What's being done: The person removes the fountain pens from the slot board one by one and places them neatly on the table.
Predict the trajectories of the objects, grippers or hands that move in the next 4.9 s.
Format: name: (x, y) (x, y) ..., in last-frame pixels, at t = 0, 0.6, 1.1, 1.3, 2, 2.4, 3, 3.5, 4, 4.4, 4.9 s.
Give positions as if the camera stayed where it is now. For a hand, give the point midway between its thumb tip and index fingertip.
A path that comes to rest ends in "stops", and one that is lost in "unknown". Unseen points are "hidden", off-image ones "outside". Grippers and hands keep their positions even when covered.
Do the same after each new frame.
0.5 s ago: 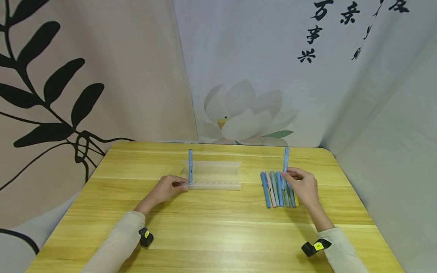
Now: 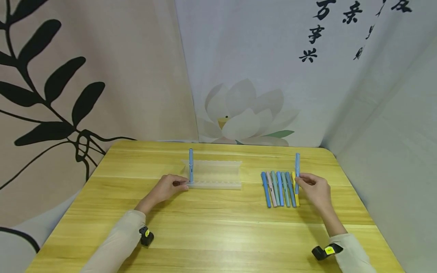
blue fountain pen: (298, 173) (304, 183) (303, 188) stops
right hand: (292, 176) (299, 185) (299, 190) (298, 190) (297, 183) (280, 171) (244, 167) (218, 170) (199, 173) (192, 172) (187, 171)

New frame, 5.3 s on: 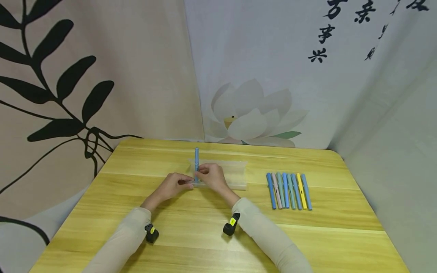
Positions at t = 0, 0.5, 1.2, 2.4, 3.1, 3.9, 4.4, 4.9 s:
blue fountain pen: (197, 165) (199, 161) (222, 158) (280, 166) (309, 174) (316, 187) (315, 191) hidden
right hand: (192, 171) (194, 166) (217, 163) (274, 170) (303, 177) (310, 190) (309, 192) unknown

